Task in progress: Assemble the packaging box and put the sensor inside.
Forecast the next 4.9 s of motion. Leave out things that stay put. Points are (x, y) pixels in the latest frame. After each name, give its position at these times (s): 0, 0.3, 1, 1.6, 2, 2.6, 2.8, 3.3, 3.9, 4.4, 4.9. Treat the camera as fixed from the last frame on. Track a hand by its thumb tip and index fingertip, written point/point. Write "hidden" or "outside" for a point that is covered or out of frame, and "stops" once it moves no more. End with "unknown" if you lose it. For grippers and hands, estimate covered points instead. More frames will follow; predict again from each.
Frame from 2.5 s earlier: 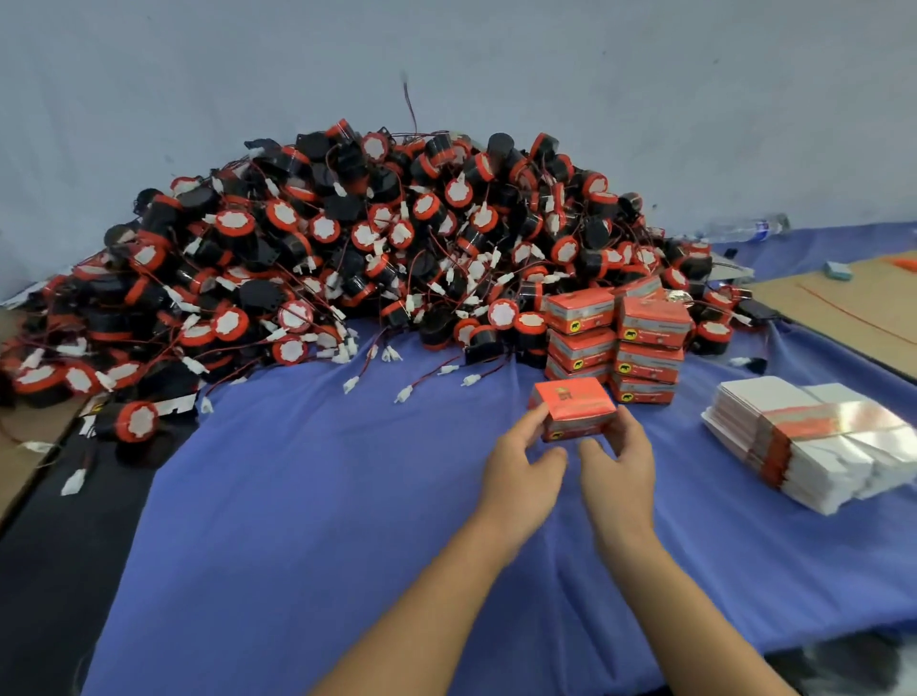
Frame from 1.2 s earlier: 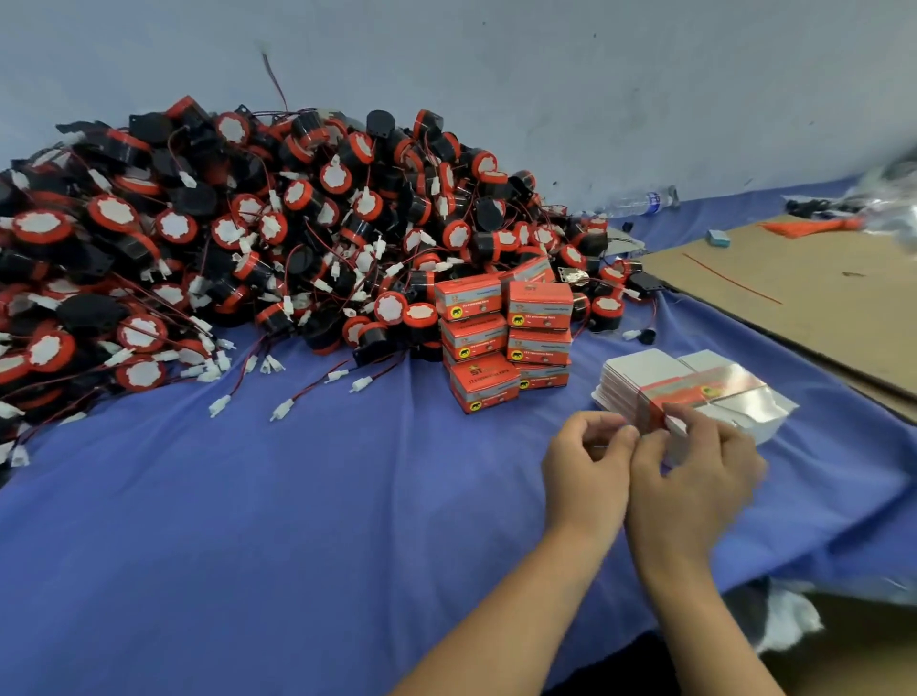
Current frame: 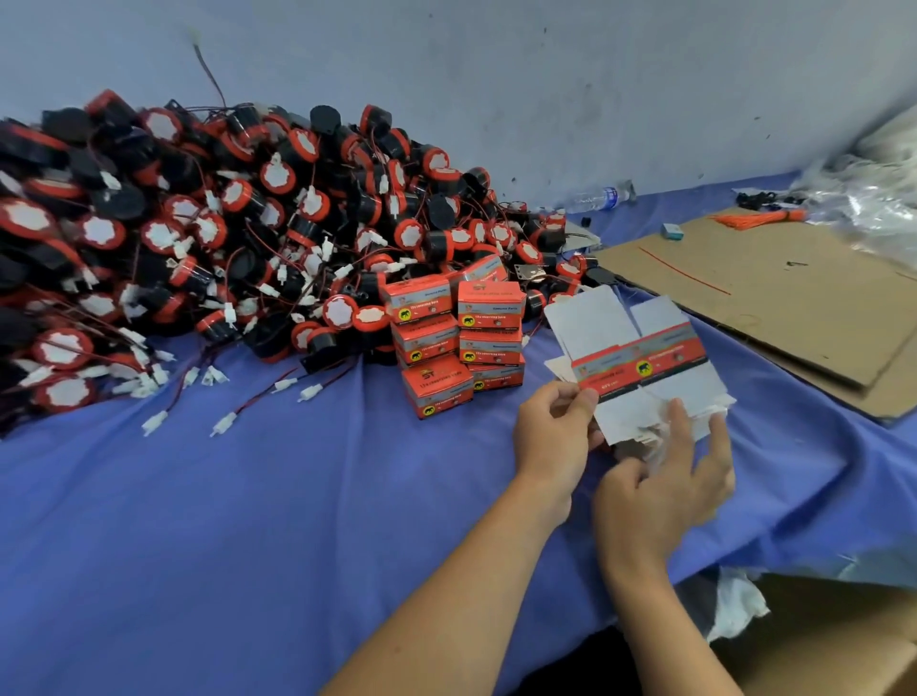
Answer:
red packaging box: (639, 364) (590, 367) (118, 593) outside outside outside outside outside outside outside outside
left hand: (590, 390)/(595, 396) (523, 386)/(540, 368) outside/(77, 582) outside outside outside outside outside outside outside outside
right hand: (645, 472)/(681, 406) (675, 423)/(704, 365) (135, 638)/(181, 511) outside outside outside outside outside outside outside outside

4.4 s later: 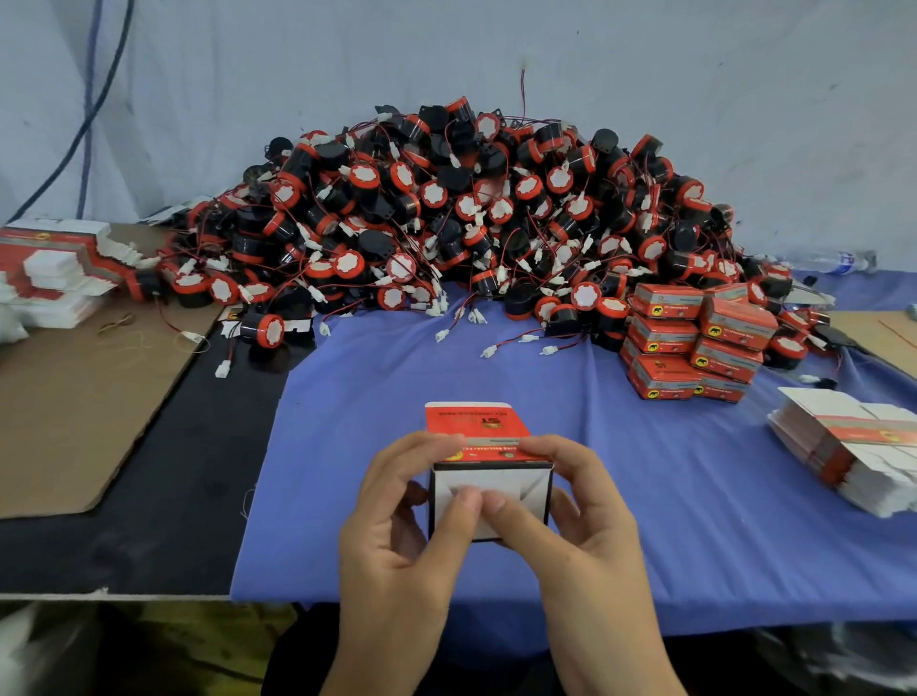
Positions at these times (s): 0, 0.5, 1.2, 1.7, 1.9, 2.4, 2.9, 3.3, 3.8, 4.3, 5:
red packaging box: (487, 481) (487, 484) (523, 481) (481, 424) (484, 469) (485, 478) (480, 490) stops
round black and red wired sensor: (520, 299) (520, 299) (520, 299) (520, 299) (520, 299) (520, 299) (520, 299) (520, 299) (516, 293) (519, 281) (487, 414)
left hand: (471, 496)/(455, 440) (468, 507)/(476, 482) (493, 507)/(488, 468) (485, 478)/(453, 402) (479, 496)/(465, 434) (475, 503)/(438, 428) (424, 438)/(418, 415) (463, 334)/(466, 326) (507, 301)/(512, 300) (521, 275)/(515, 267) (493, 435)/(519, 377)
right hand: (488, 514)/(512, 456) (476, 513)/(507, 462) (487, 509)/(580, 397) (501, 477)/(558, 388) (500, 503)/(498, 472) (498, 519)/(505, 476) (567, 521)/(548, 469) (527, 367)/(538, 342) (510, 312)/(514, 292) (520, 306)/(520, 280) (539, 349)/(538, 355)

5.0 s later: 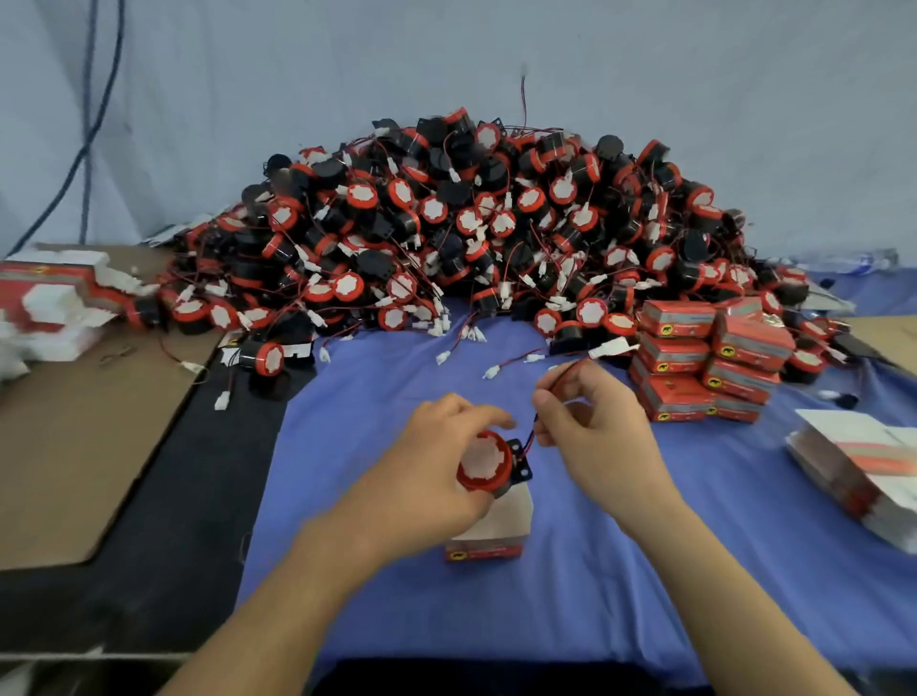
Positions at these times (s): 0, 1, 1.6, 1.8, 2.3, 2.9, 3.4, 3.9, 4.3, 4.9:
red packaging box: (487, 527) (470, 506) (465, 498) (458, 501) (464, 502) (471, 500) (477, 505) (476, 514) (468, 514) (467, 518)
round black and red wired sensor: (487, 462) (455, 501) (440, 506) hidden hidden hidden (464, 507) hidden hidden hidden
left hand: (494, 485)/(519, 422) (423, 566)/(477, 526) (473, 554)/(467, 497) (453, 543)/(461, 508) (442, 536)/(447, 533) (435, 535)/(426, 497) (447, 530)/(452, 520) (437, 520)/(447, 469) (443, 544)/(456, 494) (449, 535)/(458, 498)
right hand: (541, 390)/(540, 398) (480, 468)/(484, 470) (447, 478)/(444, 483) (431, 481)/(429, 497) (435, 497)/(431, 505) (437, 509)/(434, 526) (517, 479)/(514, 454) (497, 507)/(484, 485) (498, 541)/(484, 488) (500, 524)/(479, 490)

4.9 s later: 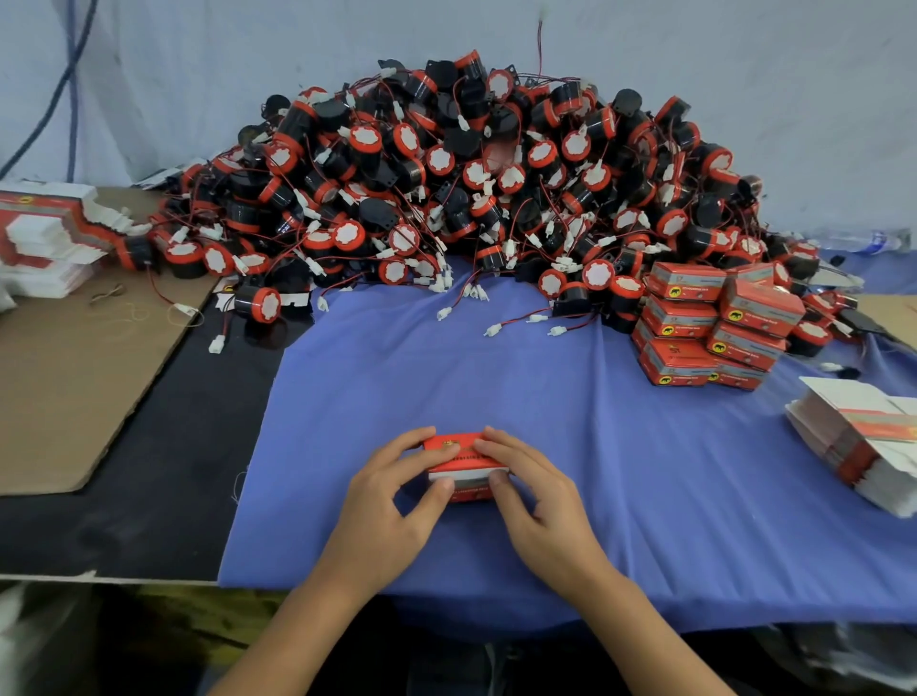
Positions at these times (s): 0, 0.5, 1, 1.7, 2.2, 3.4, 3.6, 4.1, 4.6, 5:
red packaging box: (464, 468) (459, 471) (461, 470) (558, 420) (692, 339) stops
red packaging box: (873, 423) (873, 423) (873, 423) (873, 423) (873, 423) outside outside outside (658, 364) (521, 365)
left hand: (446, 480)/(457, 444) (440, 481)/(458, 449) (431, 497)/(444, 456) (535, 448)/(526, 422) (669, 377)/(687, 324) (889, 446)/(882, 451) (868, 425)/(871, 432) (864, 404)/(874, 407) (625, 397)/(639, 345) (513, 404)/(499, 345)
right hand: (498, 472)/(478, 437) (497, 479)/(477, 449) (494, 494)/(483, 457) (588, 471)/(589, 430) (692, 371)/(705, 339) (910, 459)/outside outside (916, 432)/outside (681, 393)/(710, 367) (551, 399)/(544, 346)

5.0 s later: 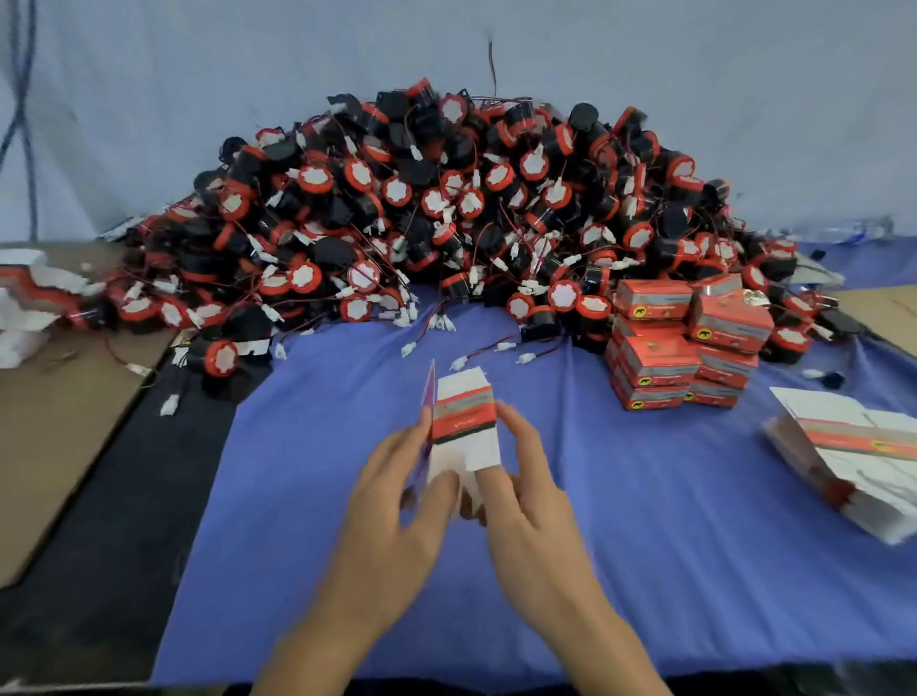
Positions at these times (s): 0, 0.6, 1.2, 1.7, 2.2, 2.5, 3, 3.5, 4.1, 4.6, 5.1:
red packaging box: (463, 420) (405, 452) (402, 512) (406, 517) (375, 502) (367, 502) (383, 514) (359, 502) (370, 511) (377, 511) (379, 502)
left hand: (451, 468)/(437, 402) (379, 507)/(378, 423) (373, 567)/(376, 491) (378, 617)/(393, 485) (365, 499)/(359, 443) (373, 499)/(353, 477) (385, 512)/(392, 491) (346, 485)/(356, 454) (366, 510)/(361, 447) (374, 520)/(360, 463) (379, 522)/(360, 454)
right hand: (483, 467)/(478, 405) (470, 400)/(444, 409) (439, 528)/(428, 473) (440, 494)/(440, 475) (432, 481)/(418, 435) (412, 495)/(405, 449) (417, 497)/(420, 462) (374, 565)/(391, 509) (373, 540)/(421, 455) (389, 533)/(418, 472) (390, 535)/(443, 440)

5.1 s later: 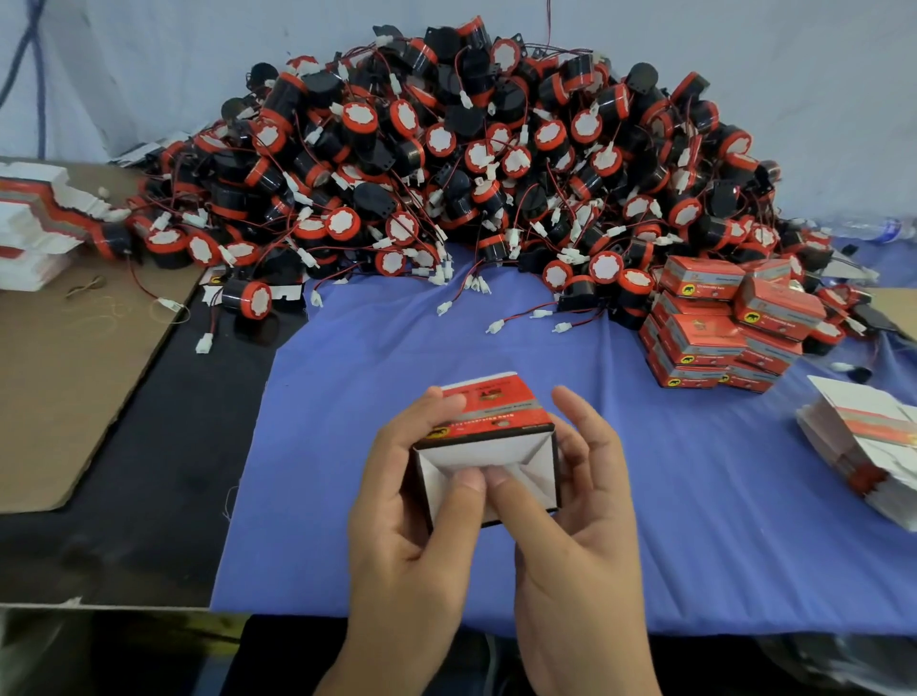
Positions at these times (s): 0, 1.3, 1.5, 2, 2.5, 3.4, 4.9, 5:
red packaging box: (486, 452) (474, 459) (478, 468) (478, 471) hidden hidden (468, 473) (467, 474)
round black and red wired sensor: (493, 248) (493, 248) (493, 248) (493, 248) (492, 241) (501, 248) (476, 476) (473, 474)
left hand: (473, 472)/(461, 404) (474, 493)/(445, 418) (466, 499)/(427, 426) (422, 435)/(417, 374) (492, 270)/(490, 247) (530, 270)/(504, 244) (475, 503)/(489, 476) (440, 517)/(485, 484)
right hand: (484, 486)/(541, 396) (496, 505)/(501, 446) (488, 516)/(501, 456) (553, 446)/(550, 397) (494, 279)/(506, 264) (514, 306)/(499, 291) (501, 417)/(522, 442) (506, 417)/(522, 429)

